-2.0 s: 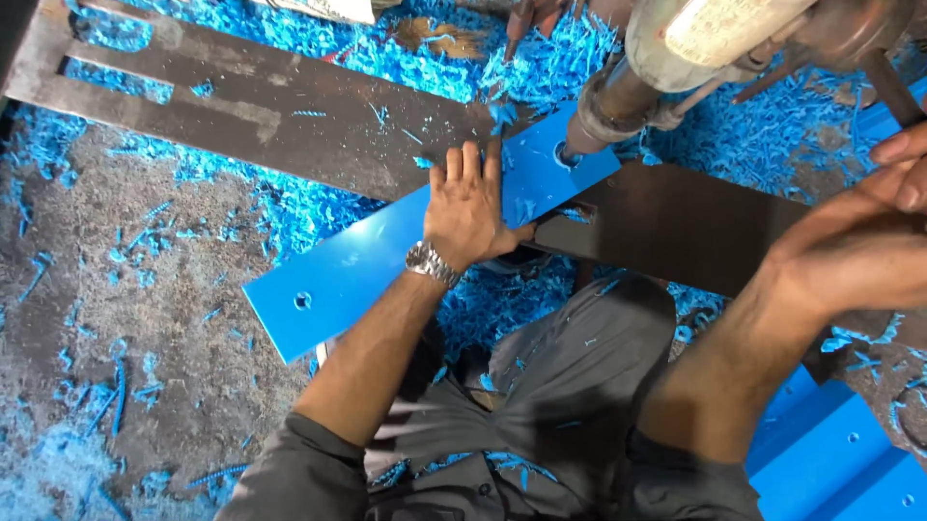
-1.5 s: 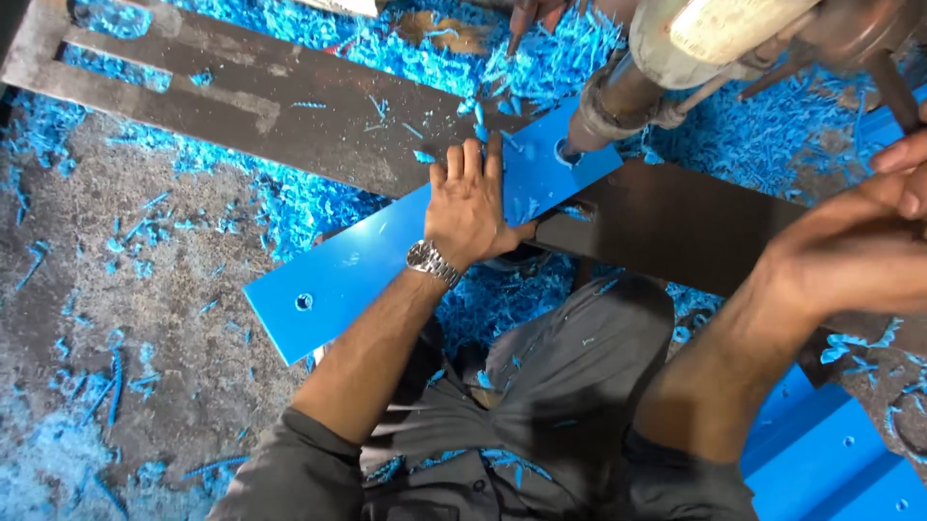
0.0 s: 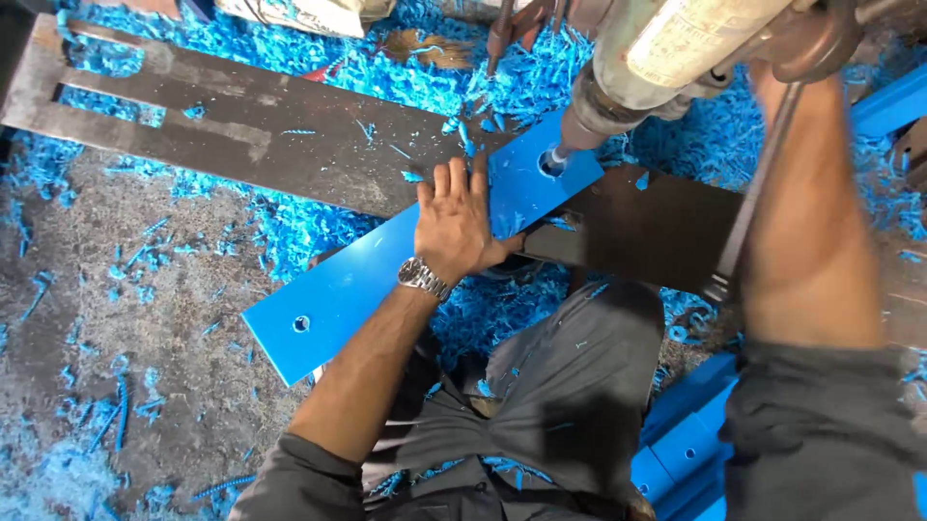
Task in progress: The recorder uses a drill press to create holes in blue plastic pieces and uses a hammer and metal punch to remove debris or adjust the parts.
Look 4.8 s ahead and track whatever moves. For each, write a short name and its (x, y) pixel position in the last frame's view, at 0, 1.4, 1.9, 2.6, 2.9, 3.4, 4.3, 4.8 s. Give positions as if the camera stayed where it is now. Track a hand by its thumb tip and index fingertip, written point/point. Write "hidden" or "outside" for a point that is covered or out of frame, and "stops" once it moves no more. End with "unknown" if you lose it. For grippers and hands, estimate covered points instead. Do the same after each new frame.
long blue plastic plank with two holes: (413, 249) (434, 353) stops
left hand: (522, 242)/(474, 149) (531, 401)/(560, 307) stops
right hand: outside/(774, 19) (621, 361)/(627, 348) (600, 379)/(610, 373) (604, 382)/(607, 363) (602, 382)/(603, 365) (607, 374)/(607, 362) (619, 369)/(619, 355) (608, 370)/(608, 360)

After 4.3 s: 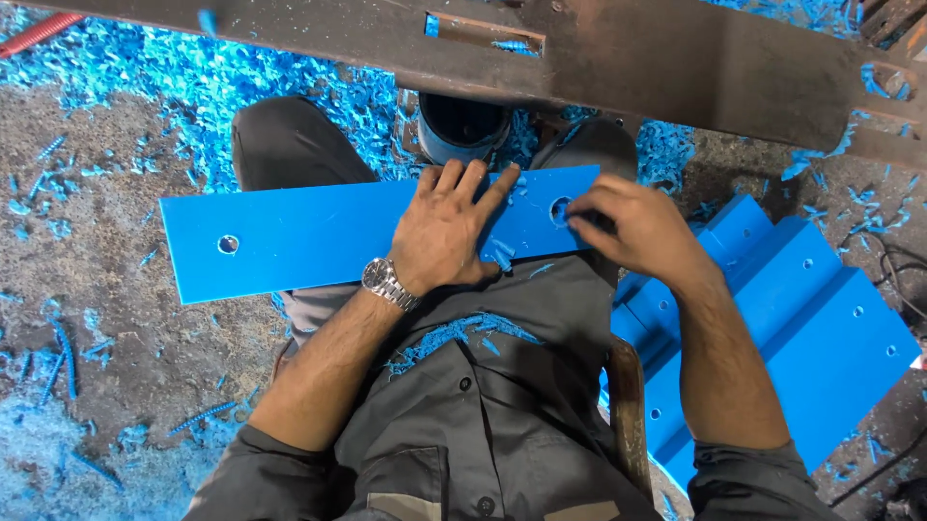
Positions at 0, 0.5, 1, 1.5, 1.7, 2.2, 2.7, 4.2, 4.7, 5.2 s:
right hand: (577, 227)/(576, 213) (567, 232)/(566, 222) (562, 221)/(561, 208) (566, 242)/(567, 227) (562, 239)/(566, 230) (576, 193)/(584, 185) (575, 222)/(576, 210) (560, 213)/(566, 210) (616, 217)/(623, 219) (584, 242)/(587, 219)

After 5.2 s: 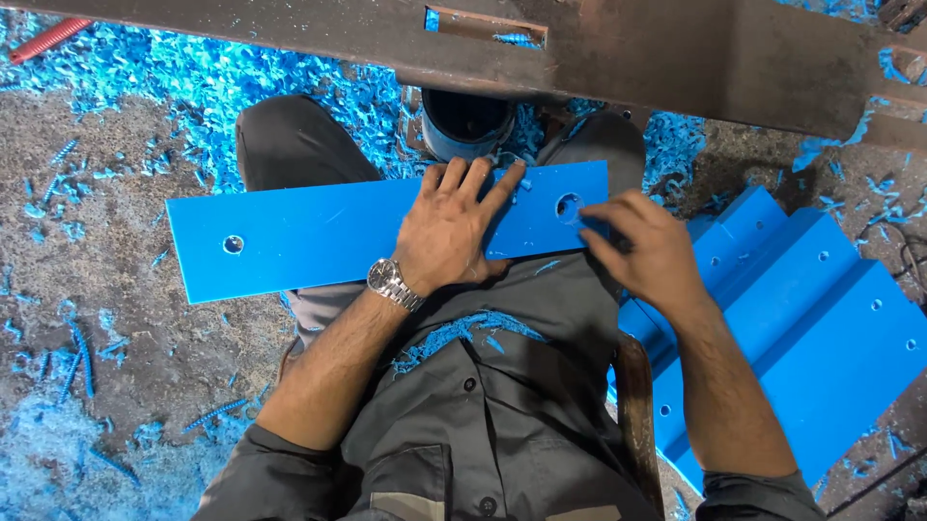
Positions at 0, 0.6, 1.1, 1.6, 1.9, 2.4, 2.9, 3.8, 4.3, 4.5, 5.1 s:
long blue plastic plank with two holes: (390, 232) (388, 230) (393, 233) (391, 232) (390, 233) (392, 234) (420, 263) (363, 241) (125, 82) (165, 121) (333, 226)
left hand: (500, 269)/(517, 160) (500, 264)/(521, 158) (500, 270)/(524, 162) (502, 267)/(522, 160) (503, 269)/(523, 163) (502, 268)/(523, 168) (444, 347)/(468, 206) (335, 251)/(356, 237) (90, 134)/(127, 104) (129, 159)/(145, 146) (329, 210)/(296, 186)
right hand: (584, 237)/(587, 214) (570, 239)/(580, 228) (607, 215)/(615, 202) (593, 239)/(589, 226) (618, 206)/(636, 182) (597, 205)/(613, 176) (589, 406)/(670, 204) (553, 322)/(591, 228) (451, 292)/(445, 245) (428, 306)/(417, 262) (441, 165)/(429, 164)

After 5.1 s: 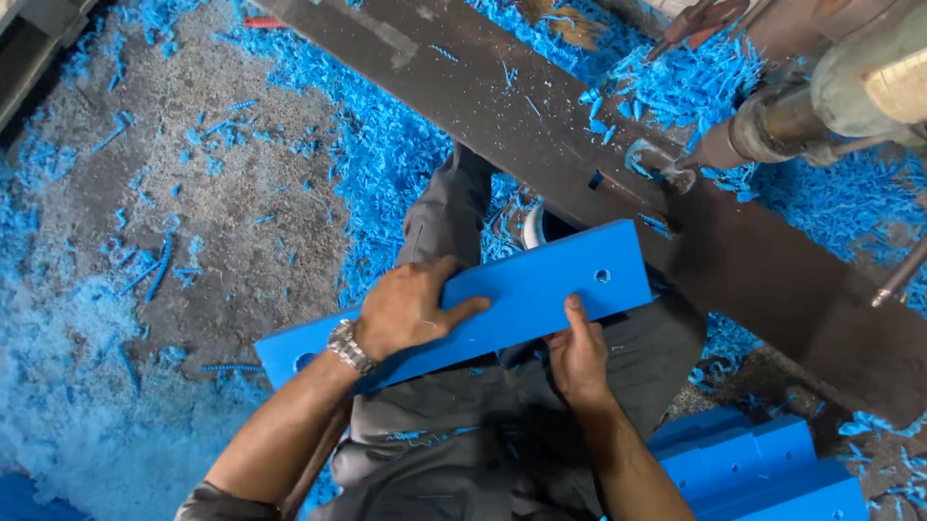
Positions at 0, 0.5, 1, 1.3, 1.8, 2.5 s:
long blue plastic plank with two holes: (463, 311) (456, 278) (468, 298) (467, 316) (464, 315) (517, 245)
drill press feed handle: (902, 271) (902, 271) (902, 271) (902, 271) outside outside
left hand: (483, 312)/(456, 271) (489, 317)/(489, 218) (528, 317)/(549, 238) (534, 325)/(553, 245) (534, 330)/(552, 250) (583, 275)/(624, 194)
right hand: (573, 299)/(558, 288) (563, 270)/(551, 281) (669, 293)/(669, 292) outside outside (920, 158)/(906, 157)

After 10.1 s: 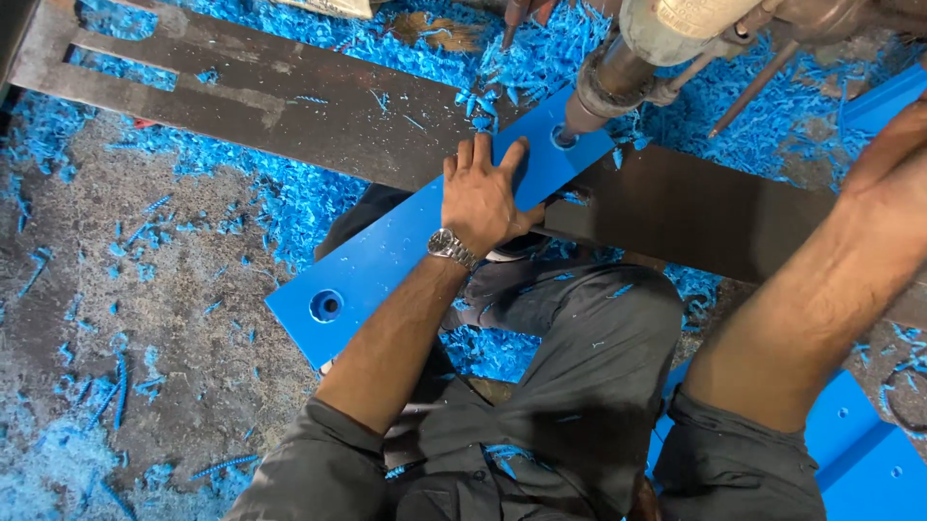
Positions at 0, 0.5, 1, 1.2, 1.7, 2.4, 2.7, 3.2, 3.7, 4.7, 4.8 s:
long blue plastic plank with two holes: (437, 227) (435, 225) (434, 221) (435, 224) (432, 224) (431, 226) (433, 225) (433, 222) (432, 230) (440, 374) (442, 377)
drill press feed handle: hidden hidden hidden (860, 38) (872, 61) (863, 65) (862, 73) (871, 44) (813, 114) hidden hidden
left hand: (535, 216)/(521, 139) (534, 211)/(520, 135) (535, 219)/(524, 143) (534, 221)/(523, 143) (532, 220)/(519, 146) (534, 222)/(523, 145) (533, 223)/(522, 144) (535, 220)/(524, 142) (533, 223)/(521, 147) (538, 404)/(563, 339) (541, 408)/(568, 344)

